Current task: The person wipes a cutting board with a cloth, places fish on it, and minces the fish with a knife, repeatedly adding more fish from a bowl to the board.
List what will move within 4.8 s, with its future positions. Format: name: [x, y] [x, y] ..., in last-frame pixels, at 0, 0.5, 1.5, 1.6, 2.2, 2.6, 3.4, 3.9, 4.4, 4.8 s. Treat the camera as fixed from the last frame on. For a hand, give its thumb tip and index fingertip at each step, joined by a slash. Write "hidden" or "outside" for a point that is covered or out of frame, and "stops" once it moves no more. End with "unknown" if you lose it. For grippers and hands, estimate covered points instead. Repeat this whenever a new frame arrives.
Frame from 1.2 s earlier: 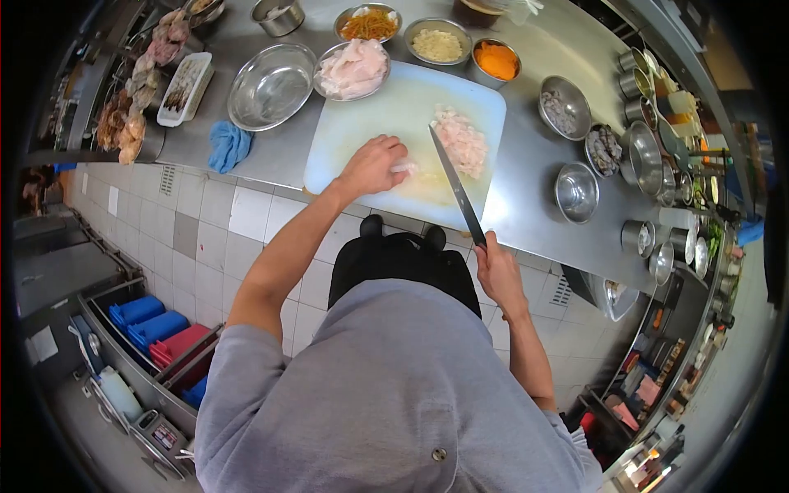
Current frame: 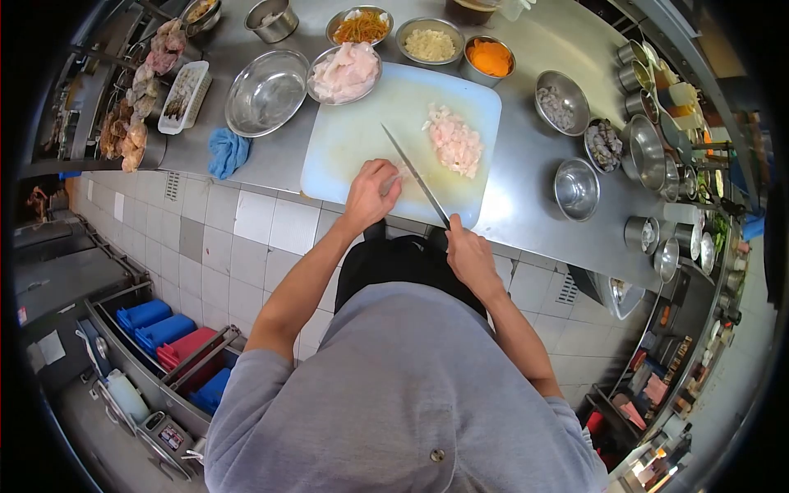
long knife with yellow handle: [432, 200] [422, 202] [417, 193] [418, 199] [405, 191] [422, 216] [418, 214] [407, 190] [411, 212] [417, 193]
left hand: [396, 181]/[397, 173] [397, 184]/[399, 177] [388, 190]/[387, 181] [388, 188]/[388, 181] [386, 192]/[386, 181] [384, 195]/[387, 183] [383, 198]/[385, 185] [383, 201]/[383, 191] [383, 198]/[383, 191] [377, 195]/[376, 181]
right hand: [449, 236]/[454, 225] [443, 236]/[446, 225] [437, 228]/[442, 217] [440, 233]/[444, 221] [423, 224]/[428, 212] [446, 252]/[449, 234] [442, 252]/[446, 232] [426, 227]/[433, 217] [431, 245]/[434, 228] [444, 232]/[446, 217]

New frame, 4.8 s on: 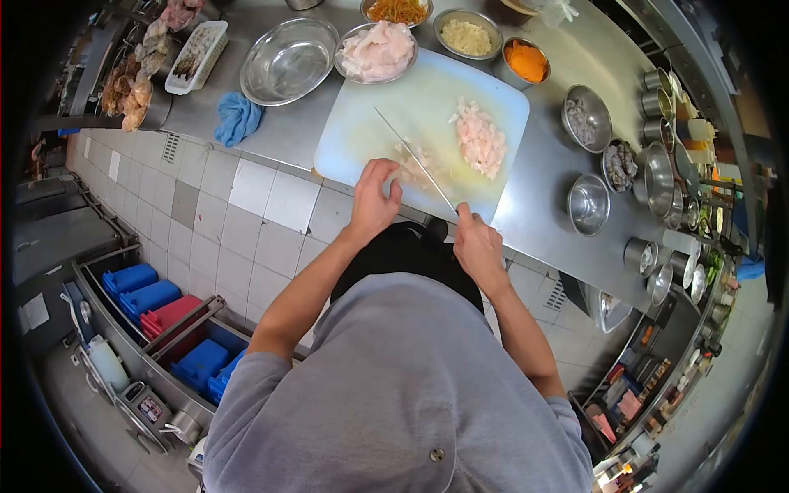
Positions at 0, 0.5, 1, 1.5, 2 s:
long knife with yellow handle: [438, 187] [455, 198] [435, 216] [484, 194] [551, 279]
small portion of raw fish: [413, 166] [422, 147] [421, 162] [460, 133] hidden
left hand: [397, 184]/[398, 169] [408, 182]/[429, 160] [340, 156]/[348, 132] [352, 176]/[357, 160] [419, 198]/[432, 187]
right hand: [460, 230]/[464, 215] [477, 234]/[489, 218] [462, 244]/[463, 236] [487, 226]/[488, 232] [542, 293]/[545, 278]

